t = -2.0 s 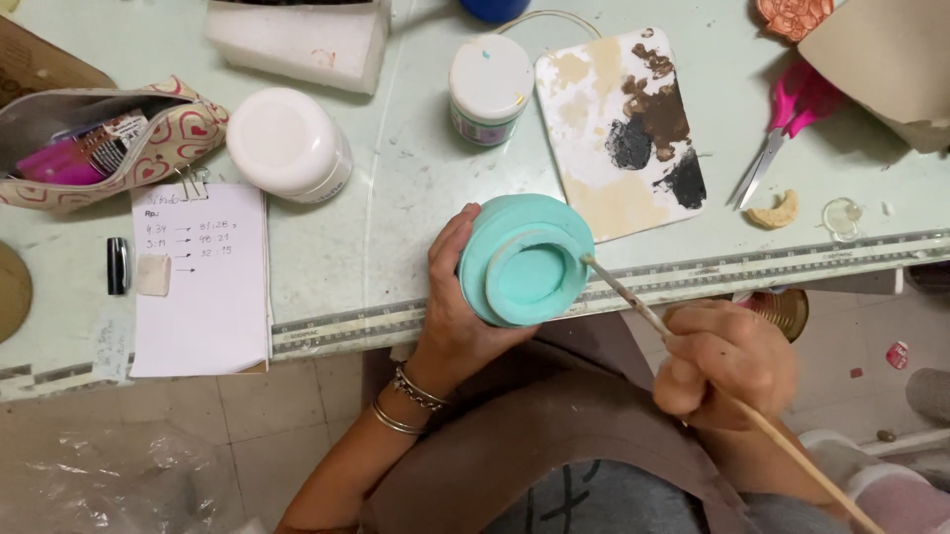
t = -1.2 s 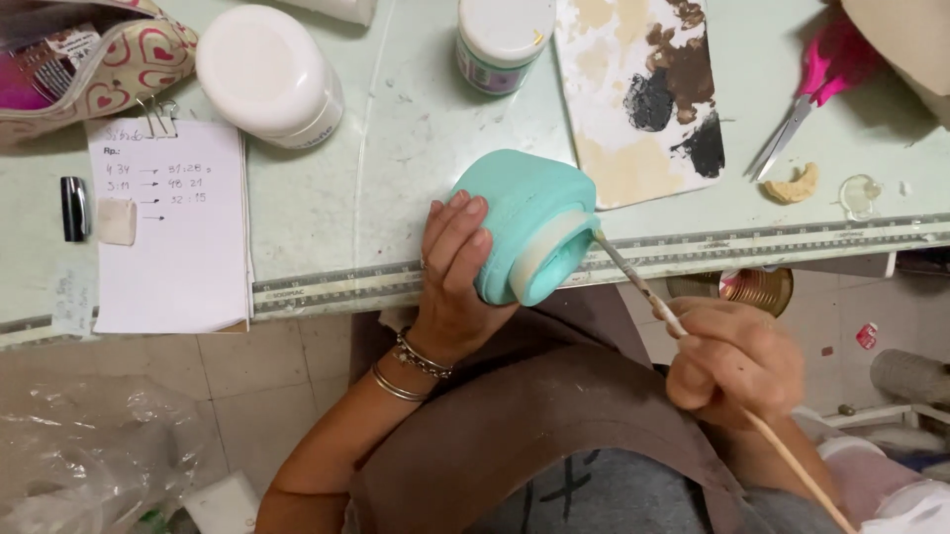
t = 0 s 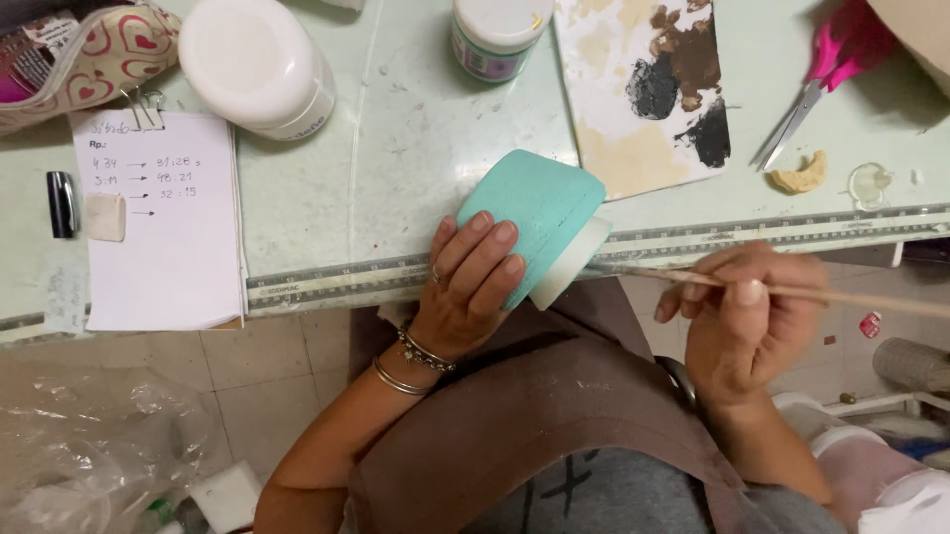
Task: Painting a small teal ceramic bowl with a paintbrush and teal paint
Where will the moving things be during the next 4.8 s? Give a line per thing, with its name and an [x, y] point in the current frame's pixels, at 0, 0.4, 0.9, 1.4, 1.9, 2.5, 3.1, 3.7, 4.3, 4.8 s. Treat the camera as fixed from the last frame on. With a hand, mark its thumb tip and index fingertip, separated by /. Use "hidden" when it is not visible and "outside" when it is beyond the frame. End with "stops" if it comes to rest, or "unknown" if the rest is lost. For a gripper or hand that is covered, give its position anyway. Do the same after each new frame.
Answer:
teal ceramic bowl: [533, 227] [539, 229] [532, 224] [530, 220] [530, 219] [527, 212] [517, 192] stops
long wooden paintbrush: [779, 289] [783, 315] [776, 306] [735, 365] [772, 339] [800, 339] outside [899, 330] outside outside
small jar of teal paint: [496, 43] [496, 43] [496, 43] [496, 43] [496, 43] [496, 43] [496, 43] [496, 43] [496, 43] [491, 16]
small white jar lid: [503, 15] [503, 15] [503, 15] [503, 15] [503, 15] [503, 15] [503, 15] [503, 15] [503, 15] outside
curved biscuit piece: [799, 177] [799, 177] [799, 177] [799, 177] [799, 177] [799, 177] [799, 177] [622, 334] hidden hidden
left hand: [509, 262]/[518, 263] [520, 267]/[525, 266] [514, 264]/[525, 254] [512, 255]/[519, 243] [509, 253]/[514, 246] [565, 268]/[473, 183] [539, 279]/[423, 163] [672, 406]/[699, 362] outside outside
right hand: [740, 284]/[723, 283] [700, 296]/[688, 294] [703, 292]/[673, 293] [684, 339]/[664, 327] [727, 318]/[690, 321] [796, 348]/[782, 331] [847, 174]/[911, 188] [692, 377]/[829, 385] [714, 65]/[687, 58] [482, 58]/outside

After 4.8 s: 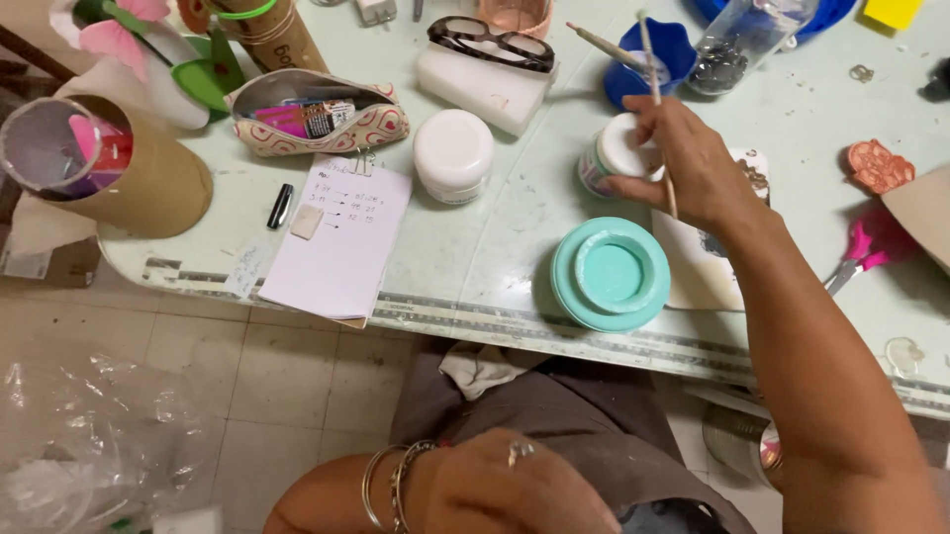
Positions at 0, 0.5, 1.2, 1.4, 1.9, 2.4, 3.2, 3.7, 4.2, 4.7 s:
teal ceramic bowl: [610, 274] [610, 274] [610, 274] [610, 274] [610, 274] [610, 274] [610, 274] [610, 274] [653, 267] [610, 279]
long wooden paintbrush: [659, 119] [571, 266] [727, 289] [735, 311] [697, 425] [588, 379] [615, 383] [705, 270] [680, 333] [660, 341]
small jar of teal paint: [613, 162] [525, 316] [479, 300] [497, 300] [507, 307] [510, 315] [507, 310] [531, 229] [542, 189] [542, 189]
small white jar lid: [629, 145] [545, 307] [709, 263] stops
left hand: outside [510, 381]/[452, 297] [494, 347]/[438, 279] [504, 341]/[464, 275] [517, 332]/[491, 268] [526, 322]/[499, 272] [530, 320]/[496, 266] [545, 264]/[492, 201] [520, 252]/[502, 217] [544, 348]/[536, 257]
right hand: [612, 182]/[639, 132] [509, 363]/[568, 313] [677, 274]/[717, 264] [705, 297]/[724, 268] [680, 431]/[677, 416] [548, 359]/[543, 347] [586, 375]/[573, 362] [587, 349]/[675, 271] [593, 318]/[697, 287] [562, 357]/[647, 312]

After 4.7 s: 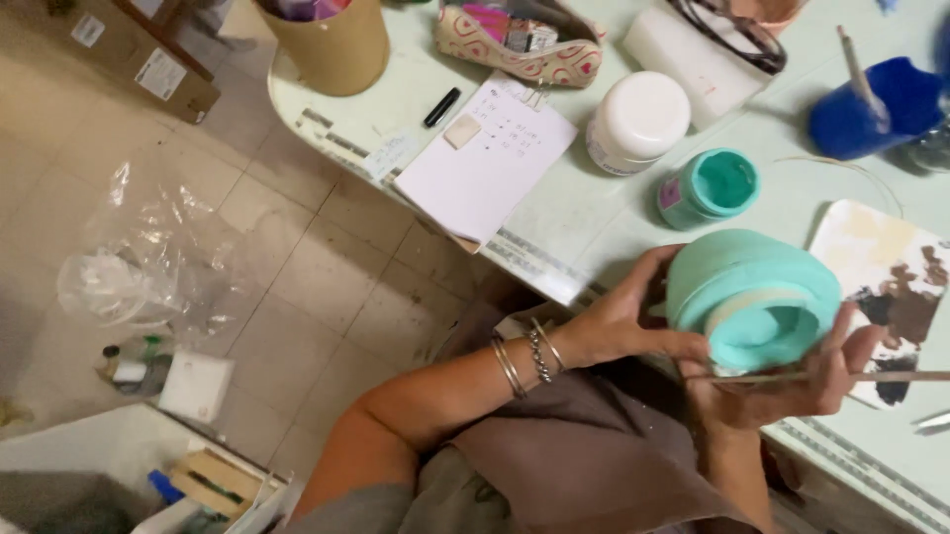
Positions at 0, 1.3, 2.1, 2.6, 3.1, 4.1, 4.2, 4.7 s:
teal ceramic bowl: [753, 301] [676, 298] stops
long wooden paintbrush: [831, 377] [938, 496] [934, 503] [949, 504] outside outside outside outside
left hand: [695, 336]/[699, 248] [723, 290]/[681, 279] [721, 291]/[686, 279] [721, 290]/[685, 279] [714, 294]/[681, 280] [712, 294]/[672, 282] stops
right hand: [694, 354]/[831, 343] [879, 442]/[844, 432] [856, 429]/[815, 429] [867, 425]/[850, 430] [925, 390]/[872, 394] outside outside outside

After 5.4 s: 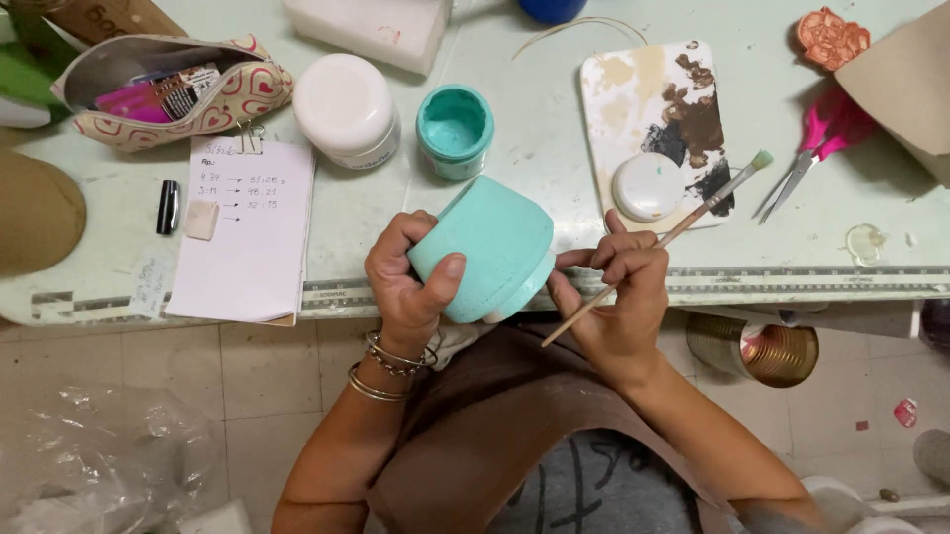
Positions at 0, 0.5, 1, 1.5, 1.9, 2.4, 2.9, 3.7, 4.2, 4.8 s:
teal ceramic bowl: [484, 251] [472, 245] [447, 257] [408, 268] [411, 268] [414, 267] [439, 270] stops
long wooden paintbrush: [656, 248] [829, 317] [801, 250] [612, 138] [500, 107] [603, 143] [666, 318] [668, 281] [680, 316] [669, 299]
left hand: [458, 254]/[435, 254] [445, 250]/[423, 251] [383, 260]/[390, 262] [331, 264]/[344, 271] [336, 262]/[349, 271] [351, 266]/[354, 279] [402, 293]/[388, 296] stops
right hand: [551, 270]/[612, 282] [722, 268]/[823, 313] [800, 232]/[798, 196] [563, 133]/[559, 127] [467, 106]/[467, 104] [537, 134]/[538, 141] [610, 296]/[597, 322] [608, 275]/[597, 296] [598, 299]/[592, 320] [625, 288]/[607, 310]

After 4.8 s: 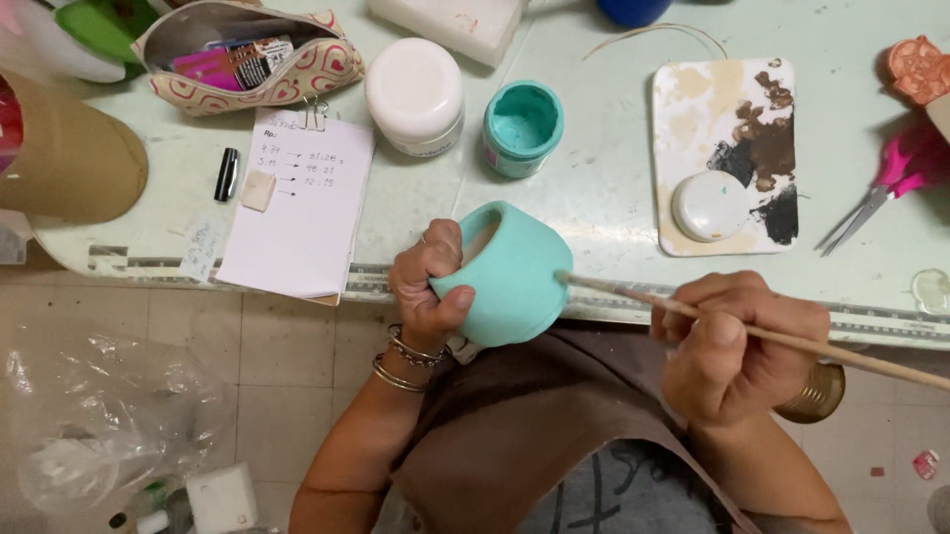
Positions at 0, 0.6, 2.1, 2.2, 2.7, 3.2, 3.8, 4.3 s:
teal ceramic bowl: [505, 273] [505, 280] [470, 259] [472, 256] [469, 258] [469, 261] [479, 267] [485, 273]
long wooden paintbrush: [757, 331] [749, 306] [739, 193] [747, 188] [764, 194] [598, 102] [732, 225] [740, 211]
left hand: [468, 289]/[447, 289] [473, 294]/[450, 295] [392, 237]/[409, 245] [394, 235]/[411, 235] [398, 251]/[402, 260] [419, 262]/[405, 271] [424, 275]/[409, 281] [433, 286]/[420, 289]
right hand: [713, 314]/[680, 332] [699, 286]/[668, 305] [673, 218]/[708, 199] [668, 222]/[716, 192] [735, 182]/[735, 179] [565, 99]/[566, 106] [734, 219]/[712, 221] [710, 211]/[694, 219]

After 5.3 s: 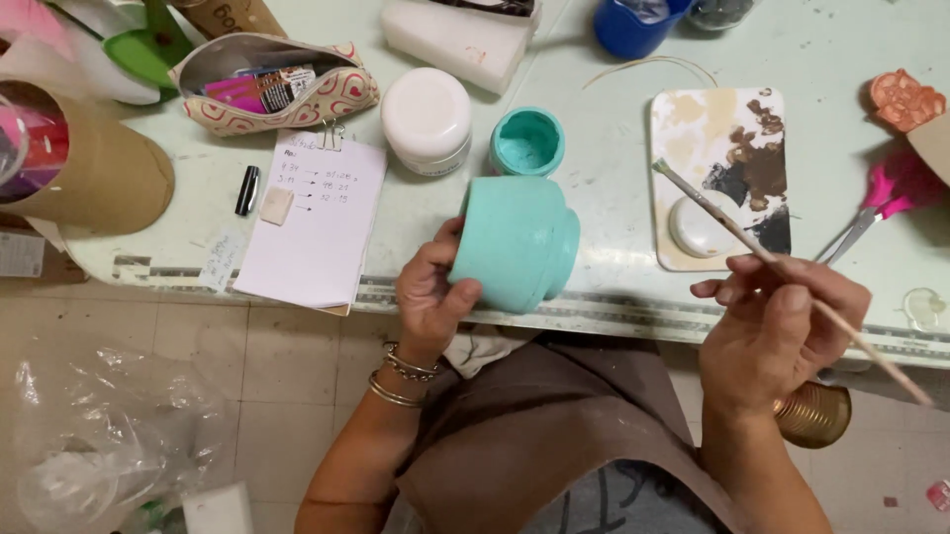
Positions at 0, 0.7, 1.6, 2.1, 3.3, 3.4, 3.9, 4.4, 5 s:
teal ceramic bowl: [515, 243] [537, 229] [528, 253] [529, 255] [484, 249] [486, 248] [513, 258] stops
long wooden paintbrush: [793, 282] [783, 341] [750, 402] [722, 407] [592, 146] [579, 141] [739, 248] [752, 324] [744, 392]
left hand: [473, 284]/[465, 261] [513, 272]/[513, 222] [516, 267]/[486, 264] [520, 277]/[484, 270] [437, 251]/[436, 260] [440, 251]/[437, 260] [475, 269]/[459, 275] [491, 275]/[470, 275] [493, 272]/[465, 277]
right hand: [799, 290]/[788, 276] [763, 331]/[769, 321] [695, 368]/[685, 352] [670, 372]/[660, 370] [559, 137]/[555, 137] [558, 140]/[553, 141] [737, 238]/[725, 241] [681, 302]/[670, 309] [663, 346]/[657, 378]

